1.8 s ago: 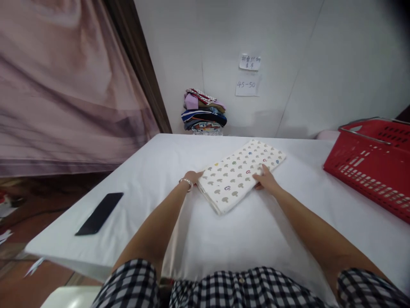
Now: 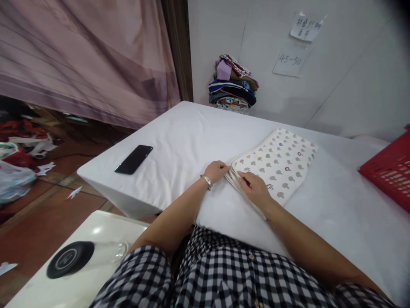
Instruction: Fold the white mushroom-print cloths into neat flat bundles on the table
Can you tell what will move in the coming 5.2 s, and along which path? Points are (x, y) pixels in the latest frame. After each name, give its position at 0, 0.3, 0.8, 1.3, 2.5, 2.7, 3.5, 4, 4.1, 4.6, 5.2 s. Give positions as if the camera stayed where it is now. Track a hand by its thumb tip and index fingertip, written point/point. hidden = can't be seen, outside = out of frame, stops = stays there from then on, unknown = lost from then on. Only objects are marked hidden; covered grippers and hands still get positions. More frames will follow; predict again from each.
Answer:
white mushroom-print cloth: (277, 166) (276, 165) (277, 164) (277, 163) (274, 166) (271, 166) (268, 173) stops
left hand: (230, 167)/(227, 173) (229, 168)/(226, 173) (231, 168)/(227, 174) (226, 177)/(227, 173) (230, 163)/(230, 164) (237, 159)/(235, 156) (242, 158)/(242, 160) (242, 158)/(242, 161) (241, 158)/(241, 161) (243, 159)/(243, 160) (240, 157)/(238, 164)
right hand: (242, 179)/(237, 177) (242, 178)/(237, 176) (236, 181)/(235, 180) (239, 179)/(237, 181) (244, 183)/(239, 188) (260, 163)/(254, 165) (274, 138)/(270, 137) (272, 134)/(269, 136) (271, 135)/(267, 136) (275, 135)/(271, 135) (277, 131)/(272, 128)

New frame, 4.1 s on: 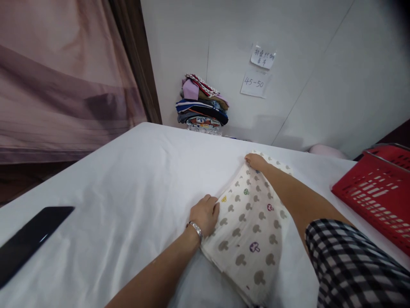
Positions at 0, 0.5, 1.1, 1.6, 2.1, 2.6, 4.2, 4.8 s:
white mushroom-print cloth: (252, 212) (251, 212) (251, 211) (251, 213) (249, 209) (252, 209) (231, 189) (243, 203)
left hand: (218, 204)/(218, 206) (220, 205)/(220, 205) (216, 203)/(214, 209) (215, 204)/(214, 210) (216, 203)/(214, 209) (217, 203)/(214, 207) (194, 200)/(190, 209) (204, 225)/(198, 215)
right hand: (248, 160)/(245, 160) (252, 160)/(248, 160) (254, 156)/(249, 152) (252, 155)/(249, 155) (240, 168)/(241, 163) (246, 190)/(246, 179) (259, 166)/(268, 158) (270, 220)/(277, 196)

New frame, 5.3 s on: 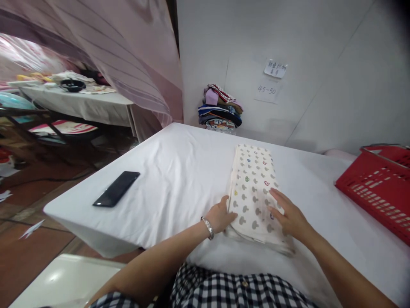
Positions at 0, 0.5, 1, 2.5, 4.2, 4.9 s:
white mushroom-print cloth: (255, 188) (253, 187) (256, 190) (255, 184) (296, 195) (244, 182)
left hand: (235, 214)/(228, 197) (243, 192)/(240, 185) (245, 204)/(246, 194) (241, 196)/(244, 194) (246, 158)/(239, 158) unknown
right hand: (271, 207)/(268, 190) (250, 214)/(245, 204) (237, 149)/(241, 148) (249, 198)/(245, 189) (350, 212)/(353, 211) (291, 177)/(292, 175)

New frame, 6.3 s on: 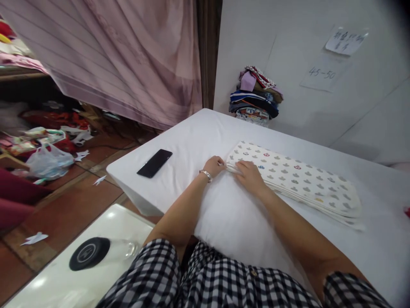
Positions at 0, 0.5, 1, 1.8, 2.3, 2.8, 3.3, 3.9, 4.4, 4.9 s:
white mushroom-print cloth: (290, 179) (289, 178) (290, 178) (288, 179) (286, 178) (285, 176) (286, 176) (286, 176) (285, 174) (278, 170)
right hand: (236, 174)/(234, 167) (231, 165)/(228, 165) (232, 165)/(231, 163) (228, 165)/(226, 165) (227, 166)/(225, 167) (261, 186)/(257, 179) (270, 182)/(265, 182) (262, 181)/(258, 182) (262, 181)/(256, 179) (311, 205)/(304, 196)

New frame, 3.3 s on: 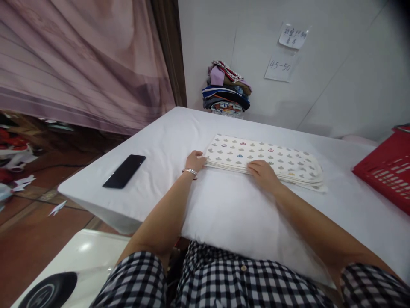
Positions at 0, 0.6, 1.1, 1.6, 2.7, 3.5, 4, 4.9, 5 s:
left hand: (206, 160)/(203, 155) (204, 159)/(206, 155) (204, 160)/(209, 160) stops
right hand: (250, 168)/(246, 169) (242, 169)/(239, 171) (243, 169)/(238, 168) (287, 181)/(280, 175) (307, 178)/(300, 177) (320, 190)/(312, 185) (309, 189)/(302, 180) (252, 157)/(247, 150) (230, 149)/(226, 141)

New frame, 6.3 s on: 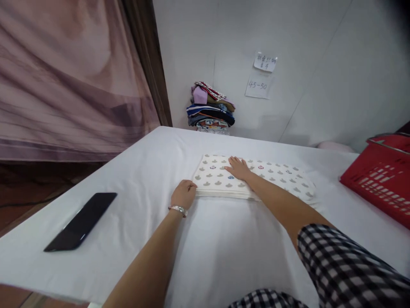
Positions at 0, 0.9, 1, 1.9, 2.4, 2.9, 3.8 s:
left hand: (192, 188)/(197, 189) (192, 186)/(196, 186) (192, 185)/(197, 186) (193, 187)/(198, 187) (193, 188)/(199, 188) (198, 189)/(200, 189) (199, 192)/(201, 189)
right hand: (225, 166)/(227, 160) (263, 170)/(265, 163) (274, 174)/(277, 168) (288, 183)/(288, 179) (240, 190)/(236, 189) (227, 189)/(223, 193) (225, 194)/(220, 195)

